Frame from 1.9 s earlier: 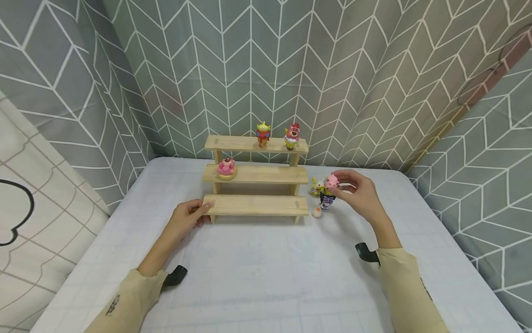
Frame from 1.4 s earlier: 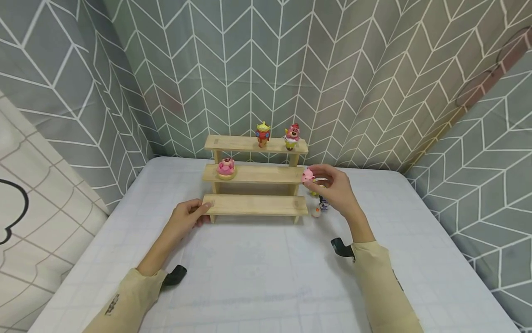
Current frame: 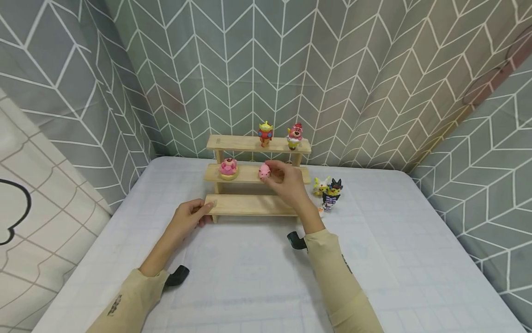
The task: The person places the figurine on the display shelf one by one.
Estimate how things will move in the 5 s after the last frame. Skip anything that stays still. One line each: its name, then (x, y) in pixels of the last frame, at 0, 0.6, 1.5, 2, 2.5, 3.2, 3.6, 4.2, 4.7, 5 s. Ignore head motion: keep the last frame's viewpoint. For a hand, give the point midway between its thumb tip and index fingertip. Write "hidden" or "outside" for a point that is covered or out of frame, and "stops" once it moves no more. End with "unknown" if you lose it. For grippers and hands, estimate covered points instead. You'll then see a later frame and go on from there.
black and purple Kuromi figurine: (329, 201) (329, 201) (329, 201) (329, 201) (329, 201) (328, 202) (329, 201) (336, 193) (335, 186) (328, 180)
right hand: (262, 171) (262, 170) (276, 172) (315, 176) (347, 178) (333, 197) (329, 200) (336, 192) (336, 185) (330, 181)

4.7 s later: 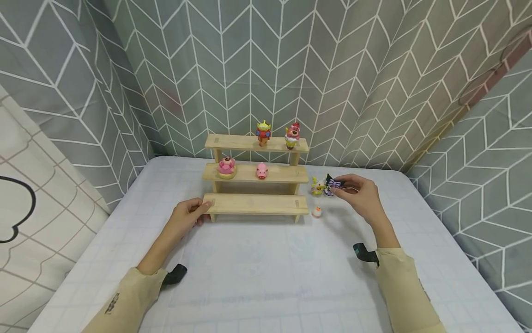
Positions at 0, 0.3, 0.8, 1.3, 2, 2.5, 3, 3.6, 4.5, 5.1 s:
black and purple Kuromi figurine: (332, 185) (326, 180) (310, 170) (291, 167) stops
tiny white and orange figurine: (317, 212) (317, 212) (317, 212) (317, 212) (317, 212) (317, 212) (317, 212) (317, 212) (317, 209) (323, 198)
right hand: (333, 185) (327, 180) (311, 170) (293, 167) (293, 170) (299, 171) (315, 172) (326, 190) (316, 210) (323, 198)

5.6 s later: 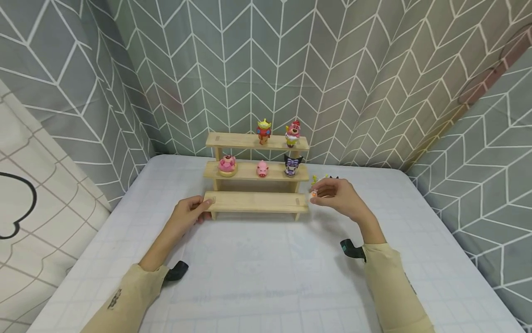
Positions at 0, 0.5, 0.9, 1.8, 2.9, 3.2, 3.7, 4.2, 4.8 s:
tiny white and orange figurine: (313, 195) (290, 197) (270, 196) (229, 198) (223, 199) stops
right hand: (310, 197) (287, 199) (266, 199) (223, 200) (221, 198) (228, 193) (232, 187) (271, 178) (340, 168)

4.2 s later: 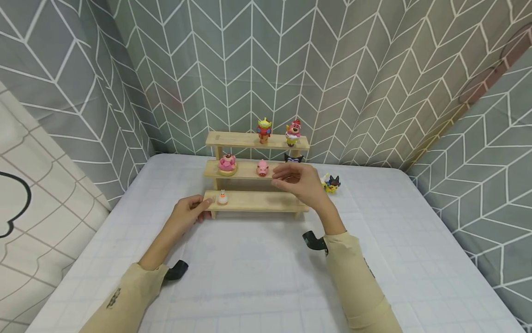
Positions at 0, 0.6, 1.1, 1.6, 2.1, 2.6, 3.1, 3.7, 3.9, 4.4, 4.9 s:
Pikachu figurine with dark hood: (333, 184) (333, 184) (333, 184) (333, 184) (333, 184) (333, 184) (334, 185) (344, 172) (343, 170) (329, 162) (315, 164)
right hand: (272, 178) (341, 168) (376, 173) (366, 178) (342, 182) (334, 184) (335, 184) (348, 172) (347, 169) (332, 163) (318, 166)

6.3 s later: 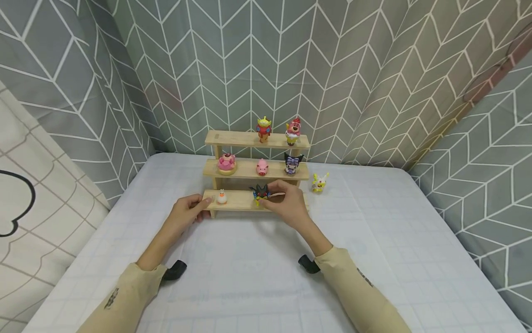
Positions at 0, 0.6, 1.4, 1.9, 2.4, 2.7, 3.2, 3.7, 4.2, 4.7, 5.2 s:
Pikachu figurine with white hood: (318, 183) (318, 183) (318, 183) (318, 183) (318, 183) (319, 183) (319, 184) (321, 182) (329, 164) (318, 158) (306, 166)
right hand: (261, 195) (260, 196) (316, 160) (336, 161) (331, 175) (326, 181) (322, 184) (324, 182) (330, 167) (319, 162) (306, 172)

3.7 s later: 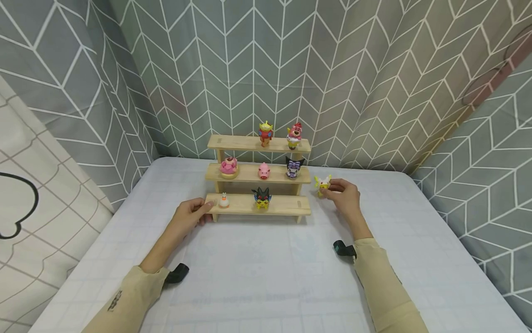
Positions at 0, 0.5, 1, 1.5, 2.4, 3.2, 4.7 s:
Pikachu figurine with white hood: (322, 186) (331, 167) (319, 162) (307, 169) (293, 191) (290, 196) (289, 197)
right hand: (325, 186) (331, 171) (320, 165) (308, 175) (295, 197) (291, 201) (312, 192)

